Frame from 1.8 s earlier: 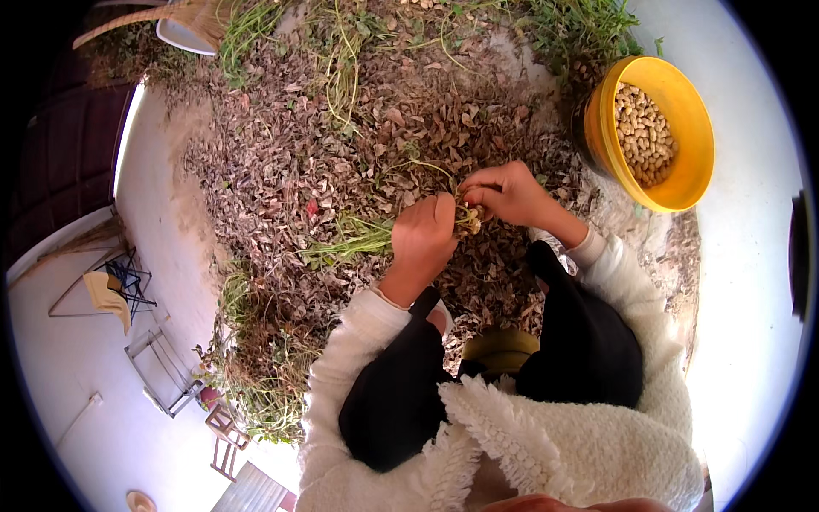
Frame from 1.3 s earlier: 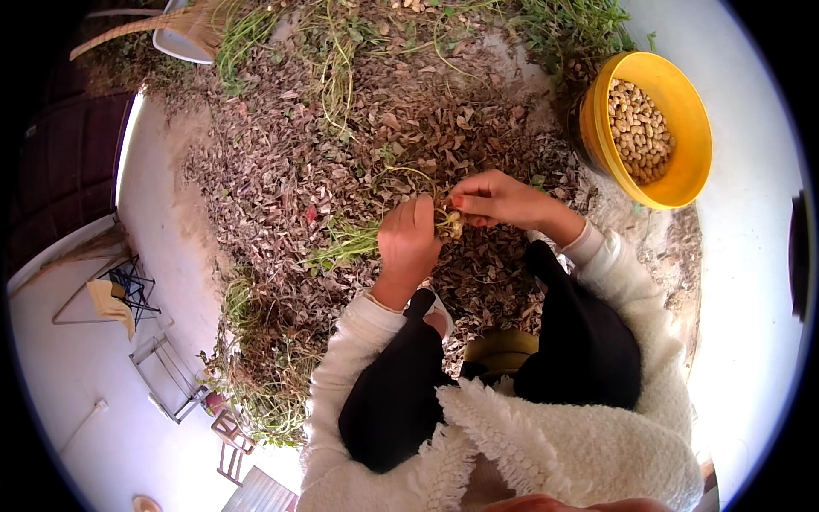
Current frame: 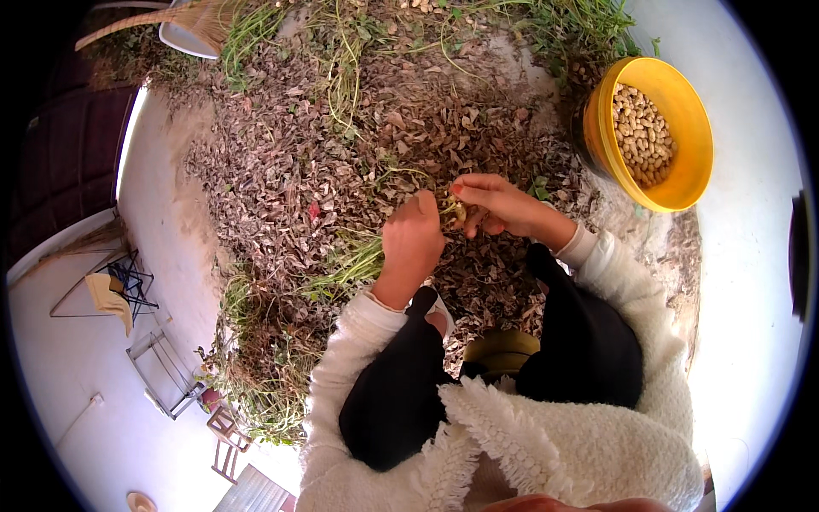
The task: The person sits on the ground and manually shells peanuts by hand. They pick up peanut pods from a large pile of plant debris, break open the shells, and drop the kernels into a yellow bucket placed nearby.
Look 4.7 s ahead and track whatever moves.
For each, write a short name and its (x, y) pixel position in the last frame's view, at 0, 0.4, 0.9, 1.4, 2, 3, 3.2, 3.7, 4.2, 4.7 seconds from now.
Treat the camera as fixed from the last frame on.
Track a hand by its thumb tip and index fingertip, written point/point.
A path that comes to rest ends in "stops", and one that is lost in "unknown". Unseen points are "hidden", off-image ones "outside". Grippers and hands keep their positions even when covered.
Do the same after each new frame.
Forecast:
leafy green peanut plant: (377, 253) (383, 255) (383, 260) (441, 204) (423, 201) hidden hidden hidden hidden hidden
long-stemmed peanut plant with pods: (343, 60) (343, 60) (343, 60) (343, 60) (343, 60) (343, 60) (343, 60) (343, 60) (377, 70) (408, 139)
left hand: (428, 219)/(427, 209) (436, 220)/(435, 212) (436, 220)/(434, 212) (429, 222)/(427, 206) (425, 218)/(423, 201) (261, 375)/(245, 385) (259, 349)/(241, 356) (339, 98)/(310, 102) (388, 119)/(395, 123) (436, 213)/(437, 221)
right hand: (455, 186)/(454, 205) (455, 187)/(458, 202) (453, 188)/(462, 205) (484, 157)/(501, 193) (452, 201)/(474, 227) (653, 128)/(656, 131) (658, 135)/(660, 132) (596, 136)/(594, 130) (517, 147)/(510, 142) (451, 147)/(438, 165)

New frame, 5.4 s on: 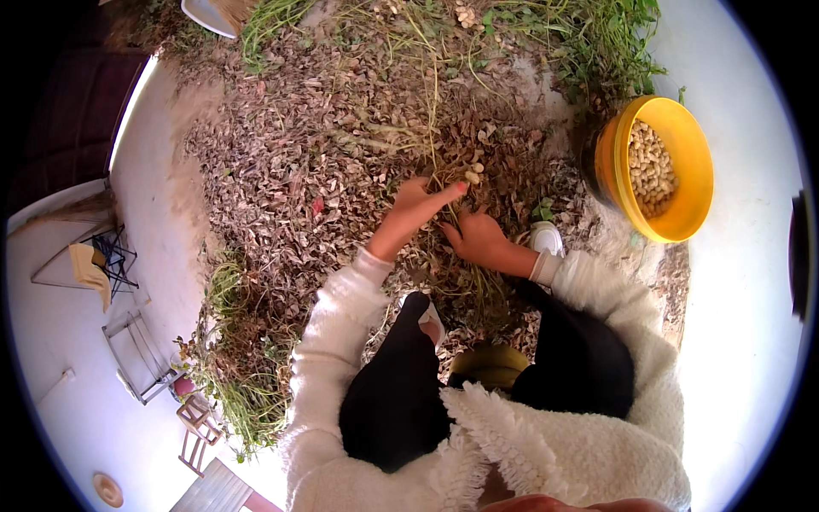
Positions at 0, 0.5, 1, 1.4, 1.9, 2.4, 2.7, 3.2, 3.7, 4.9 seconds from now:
long-stemmed peanut plant with pods: (450, 192) (451, 184) (458, 187) (465, 198) (479, 224) (478, 227) (465, 227) (470, 229) (474, 228) (483, 216)
left hand: (450, 191)/(444, 183) (454, 192)/(457, 178) (458, 185)/(459, 192) (461, 196)/(461, 199) (460, 237)/(462, 225) (463, 238)/(465, 226) (449, 232)/(450, 217) (455, 235)/(455, 219) (463, 235)/(462, 222) (482, 216)/(477, 223)
right hand: (443, 229)/(462, 230) (476, 181)/(481, 182) (489, 183)/(493, 185) (500, 170)/(495, 180) (471, 167)/(446, 193) (488, 178)/(473, 203) (492, 190)/(470, 201) (485, 185)/(475, 224) (479, 186)/(456, 211) (482, 179)/(497, 203)

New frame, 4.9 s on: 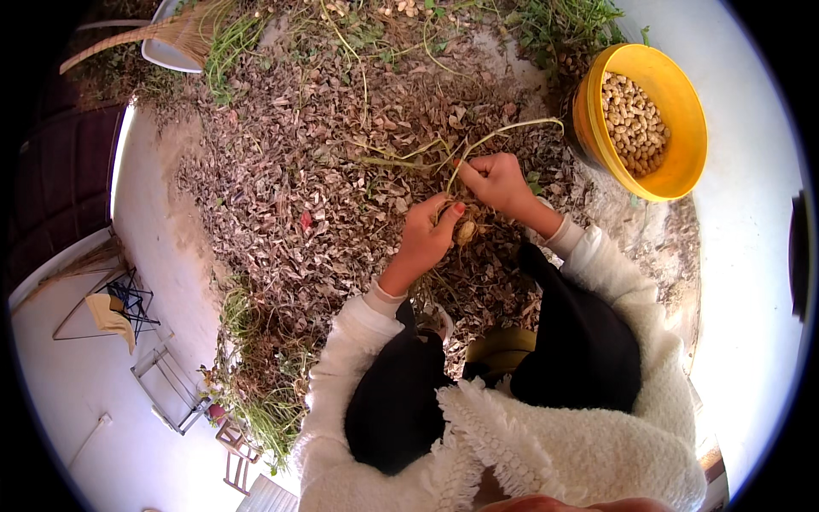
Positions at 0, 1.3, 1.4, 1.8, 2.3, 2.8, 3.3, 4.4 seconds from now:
long-stemmed peanut plant with pods: (452, 209) (436, 215) (438, 218) (441, 214) (448, 205) (450, 204) (448, 203) (405, 203)
left hand: (462, 205)/(459, 212) (436, 218)/(438, 215) (438, 219)/(440, 216) (441, 218)/(443, 216) (453, 208)/(456, 205) (455, 211)/(450, 212) (449, 205)/(449, 203) (415, 197)/(418, 197)
right hand: (457, 165)/(478, 188) (452, 193)/(449, 207) (455, 198)/(450, 210) (466, 217)/(465, 224) (488, 196)/(483, 184) (481, 194)/(476, 184) (481, 197)/(474, 183) (533, 167)/(537, 162)

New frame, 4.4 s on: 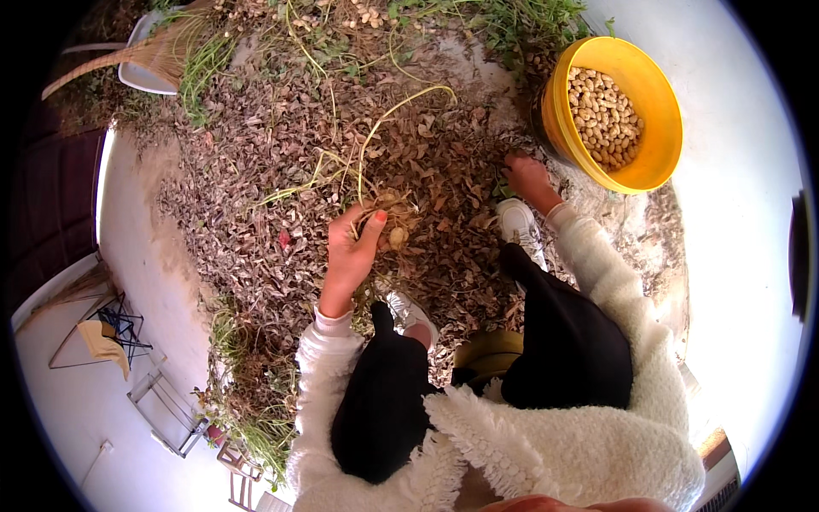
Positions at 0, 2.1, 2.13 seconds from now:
right hand: (505, 170)/(509, 164) (410, 221)/(423, 217) (408, 221)/(421, 217)

